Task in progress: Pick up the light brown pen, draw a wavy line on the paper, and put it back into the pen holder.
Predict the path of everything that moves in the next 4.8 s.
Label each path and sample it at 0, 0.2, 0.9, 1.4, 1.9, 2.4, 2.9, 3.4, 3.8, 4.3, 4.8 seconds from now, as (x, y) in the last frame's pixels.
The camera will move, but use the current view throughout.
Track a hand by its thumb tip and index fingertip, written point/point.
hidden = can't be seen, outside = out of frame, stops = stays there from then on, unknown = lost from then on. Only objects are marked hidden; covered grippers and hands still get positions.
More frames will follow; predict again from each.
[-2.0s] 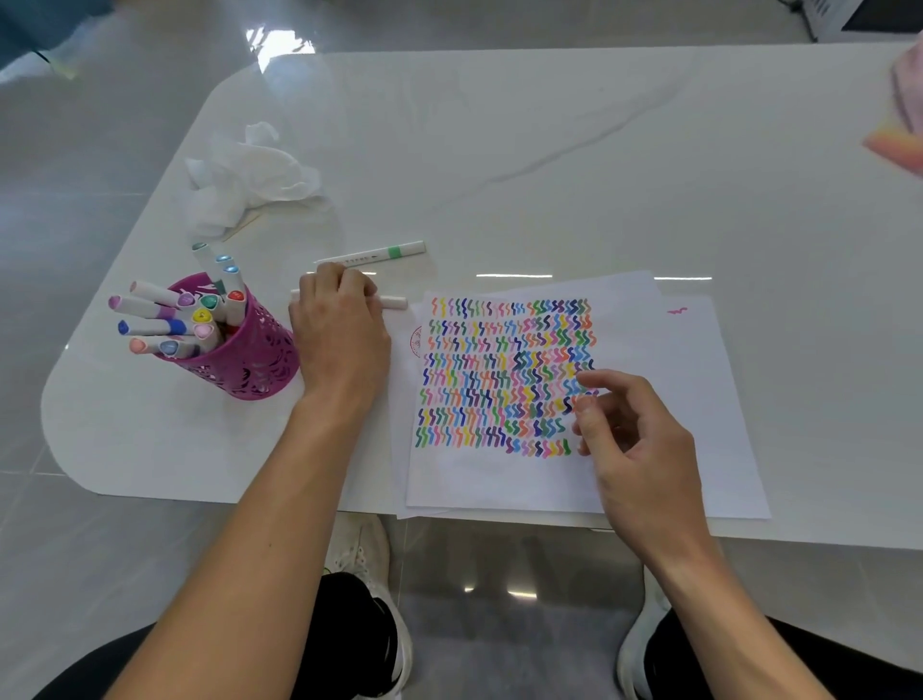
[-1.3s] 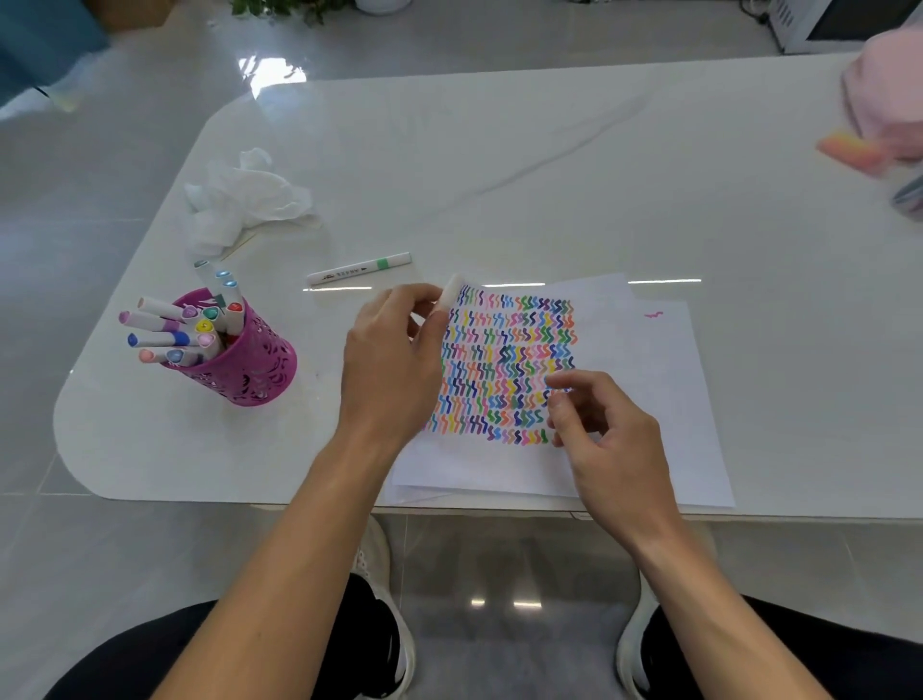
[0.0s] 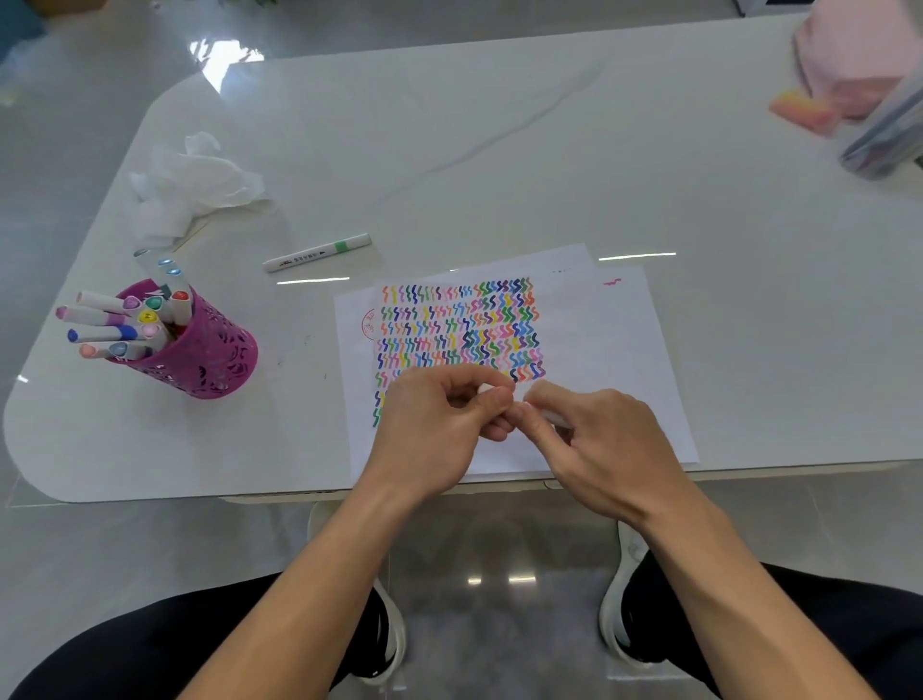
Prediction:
white marker with light brown band: (552, 417) (561, 403) (579, 380) (576, 391) (581, 394) (601, 374) (563, 384) (543, 377) (528, 369) (300, 299) (93, 253)
white cap of light brown marker: (493, 391) (476, 373) (459, 383) (458, 383) (458, 382) (462, 367) (480, 391) (470, 385) (456, 374) (256, 285) (39, 247)
left hand: (499, 392)/(508, 391) (486, 370)/(493, 371) (473, 380)/(469, 372) (471, 380)/(467, 372) (473, 376)/(470, 370) (468, 370)/(470, 350) (469, 394)/(485, 383) (458, 386)/(473, 378) (468, 372)/(467, 366) (259, 286)/(252, 250) (14, 249)/outside
right hand: (515, 398)/(537, 420) (529, 387)/(540, 384) (542, 369)/(536, 371) (531, 377)/(547, 389) (542, 384)/(552, 397) (569, 355)/(578, 347) (529, 375)/(535, 381) (519, 367)/(521, 383) (514, 365)/(507, 371) (490, 402)/(502, 410) (485, 401)/(493, 407)

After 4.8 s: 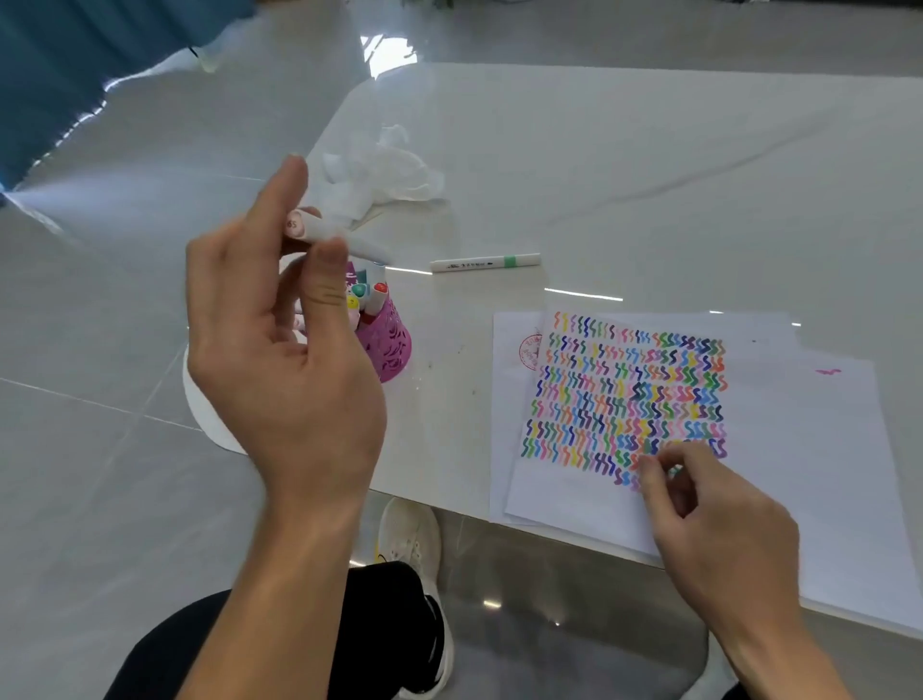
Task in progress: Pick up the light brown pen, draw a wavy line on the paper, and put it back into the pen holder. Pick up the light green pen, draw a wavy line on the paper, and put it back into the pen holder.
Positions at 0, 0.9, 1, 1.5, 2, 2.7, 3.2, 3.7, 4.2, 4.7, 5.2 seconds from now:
white marker with light brown band: (343, 240) (332, 252) stops
white marker with light green band: (486, 263) (486, 263) (486, 263) (486, 263) (486, 263) (492, 272) (497, 296) (618, 404) (721, 498) (730, 527) (727, 526)
white cap of light brown marker: (306, 227) (324, 244) stops
white cap of light green marker: (528, 260) (528, 260) (528, 260) (528, 260) (528, 260) (529, 269) (525, 279) (621, 341) (663, 465) (665, 475) (671, 479)
left hand: (313, 233)/(280, 176) (346, 274)/(349, 247) (356, 269)/(352, 243) (455, 301)/(468, 264) (515, 306)/(514, 264) (500, 294)/(497, 262) (501, 296)/(504, 278) (620, 377)/(636, 307) (694, 474)/(690, 469) (673, 476)/(684, 484) (667, 464)/(681, 474)
right hand: (643, 467)/(658, 480) (641, 464)/(656, 479) (642, 464)/(659, 480) (642, 464)/(661, 479) (644, 468)/(658, 476) (647, 458)/(654, 473) (642, 463)/(654, 475) (658, 454)/(668, 454) (678, 492)/(674, 475) (692, 502)/(706, 519) (692, 494)/(667, 460)

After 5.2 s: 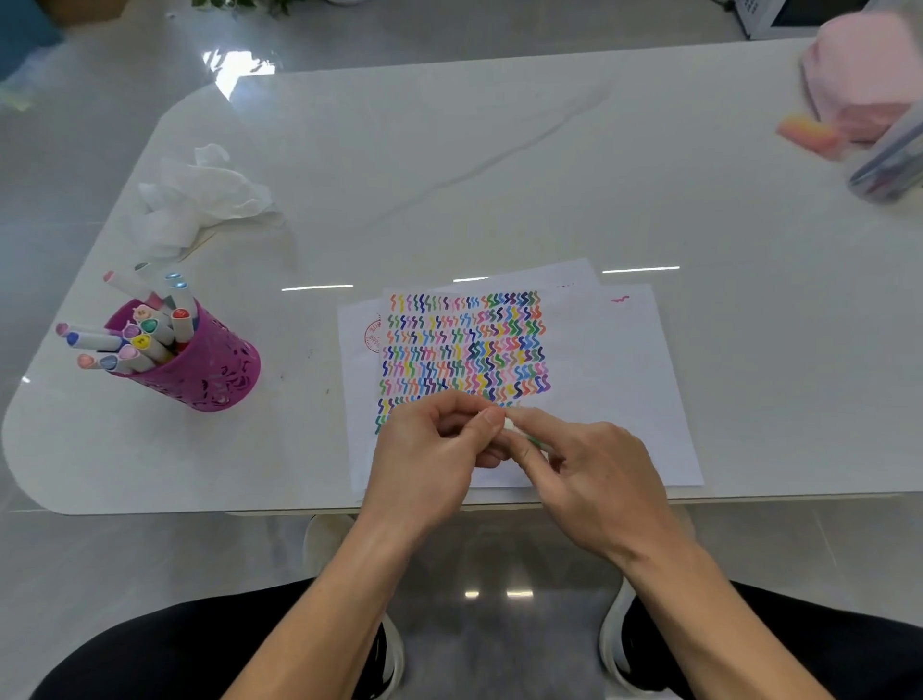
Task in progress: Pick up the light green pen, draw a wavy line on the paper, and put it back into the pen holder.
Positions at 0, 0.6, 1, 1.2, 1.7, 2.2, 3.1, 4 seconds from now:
white marker with light green band: (542, 449) (589, 409) (581, 421) (580, 421) (579, 426) (596, 422) (593, 377) (564, 380)
white cap of light green marker: (503, 423) (462, 414) (459, 408) (460, 407) (460, 405) (459, 407) (487, 399) (493, 398)
left hand: (490, 411)/(501, 416) (474, 411)/(469, 405) (471, 406)/(468, 403) (472, 406)/(469, 401) (470, 404)/(468, 400) (471, 406)/(469, 402) (485, 409)/(497, 382) (489, 397)/(502, 386)
right hand: (502, 429)/(490, 407) (545, 394)/(551, 371) (544, 405)/(566, 400) (540, 406)/(568, 413) (541, 414)/(568, 420) (553, 405)/(575, 405) (562, 365)/(563, 362) (546, 376)/(543, 383)

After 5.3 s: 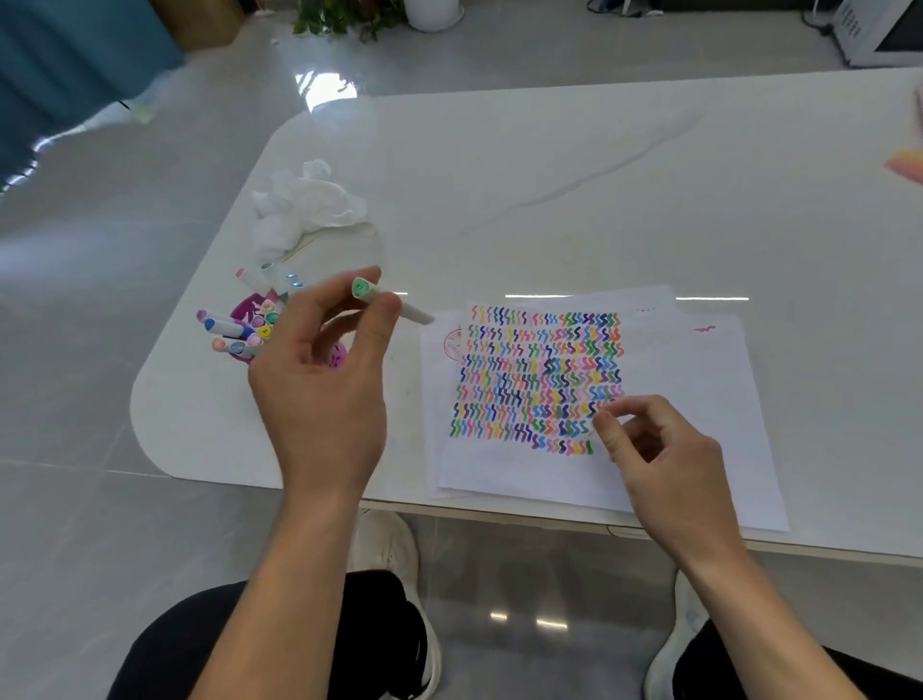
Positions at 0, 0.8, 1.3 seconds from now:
white marker with light green band: (394, 303) (289, 277) hidden
white cap of light green marker: (366, 290) (289, 266) hidden
left hand: (382, 291)/(370, 267) (288, 271)/(283, 234) (287, 294)/(297, 279)

